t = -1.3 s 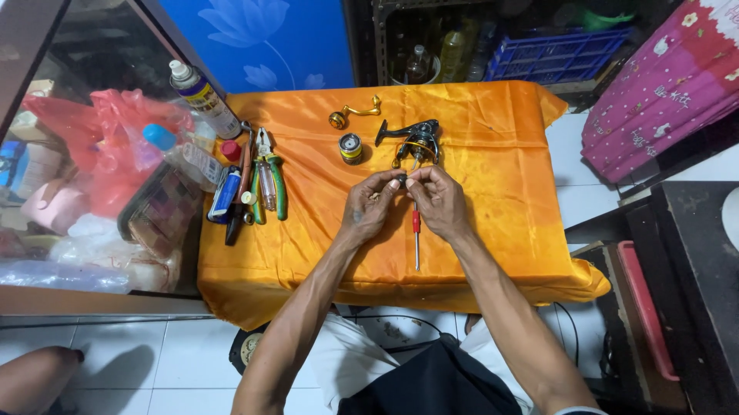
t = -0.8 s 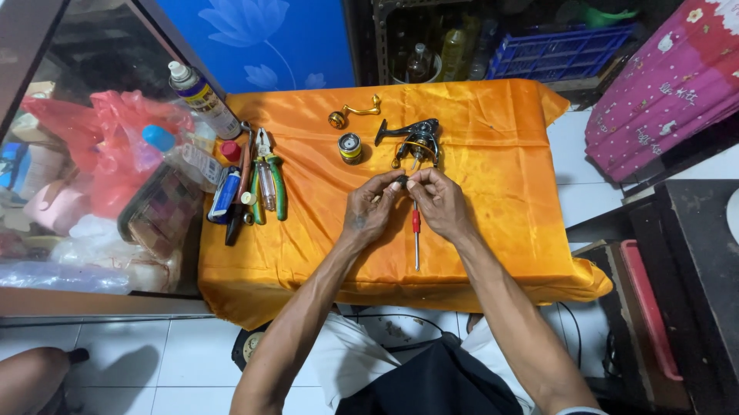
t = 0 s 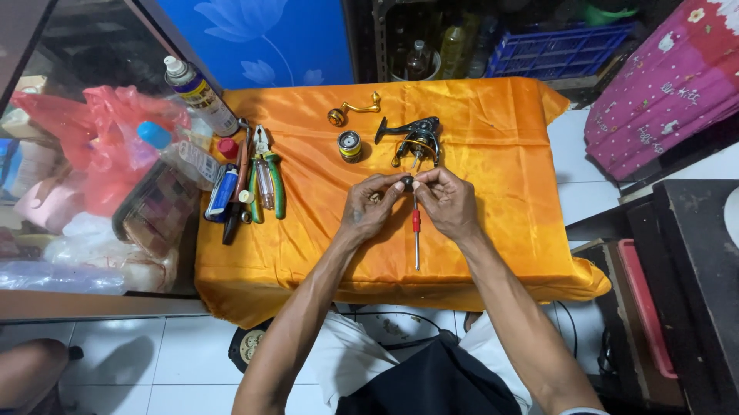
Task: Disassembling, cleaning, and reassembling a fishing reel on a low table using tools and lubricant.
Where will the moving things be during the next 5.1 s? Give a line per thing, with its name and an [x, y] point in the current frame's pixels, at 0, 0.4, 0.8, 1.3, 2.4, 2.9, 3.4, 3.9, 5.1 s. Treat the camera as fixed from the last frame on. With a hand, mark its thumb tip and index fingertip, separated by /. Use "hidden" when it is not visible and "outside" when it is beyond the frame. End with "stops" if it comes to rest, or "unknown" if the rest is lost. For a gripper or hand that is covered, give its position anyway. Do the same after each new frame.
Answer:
small crumpled stained cleaning wad: [374, 197] [374, 197] [374, 197] [374, 197] [374, 197] [374, 197] [374, 197] [374, 197] [400, 188]
left hand: [406, 188]/[409, 176] [406, 187]/[410, 178] [399, 187]/[401, 179] [400, 188]/[402, 179] [403, 195]/[405, 179] [405, 198]/[405, 176] [404, 192]/[404, 171] [389, 183]/[394, 164] [391, 182]/[399, 151]
right hand: [417, 187]/[417, 181] [418, 187]/[418, 182] [411, 188]/[415, 173] [408, 193]/[409, 176] [413, 186]/[411, 176] [414, 184]/[413, 176] [412, 184]/[410, 177] [403, 193]/[400, 173] [407, 193]/[411, 172]

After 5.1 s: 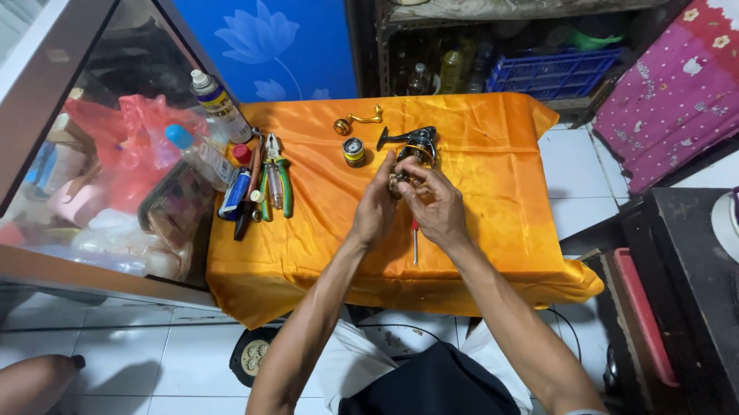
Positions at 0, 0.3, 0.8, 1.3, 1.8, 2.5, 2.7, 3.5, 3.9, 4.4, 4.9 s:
small black drag knob: [403, 179] [418, 175] [402, 193] [402, 193] [410, 194] [416, 194] [417, 194] [420, 196] [420, 203] [414, 203] [421, 194]
small crumpled stained cleaning wad: [394, 182] [392, 183] [395, 184] [396, 189] [403, 192] [409, 192] [411, 192] [410, 197] [410, 203] [405, 206] [360, 183]
left hand: [386, 177]/[394, 150] [398, 187]/[386, 156] [390, 190]/[416, 175] [389, 187]/[408, 175] [400, 188]/[416, 165] [416, 195]/[420, 167] [409, 193]/[411, 162] [413, 200]/[417, 179] [412, 203]/[422, 184] [407, 206]/[415, 185] [353, 177]/[365, 167]
right hand: [400, 186]/[404, 167] [425, 181]/[424, 164] [404, 203]/[405, 183] [404, 204]/[404, 190] [411, 199]/[413, 192] [421, 197]/[414, 193] [424, 196]/[415, 184] [429, 199]/[424, 189] [428, 192]/[420, 200] [419, 198]/[410, 208] [431, 188]/[416, 190]

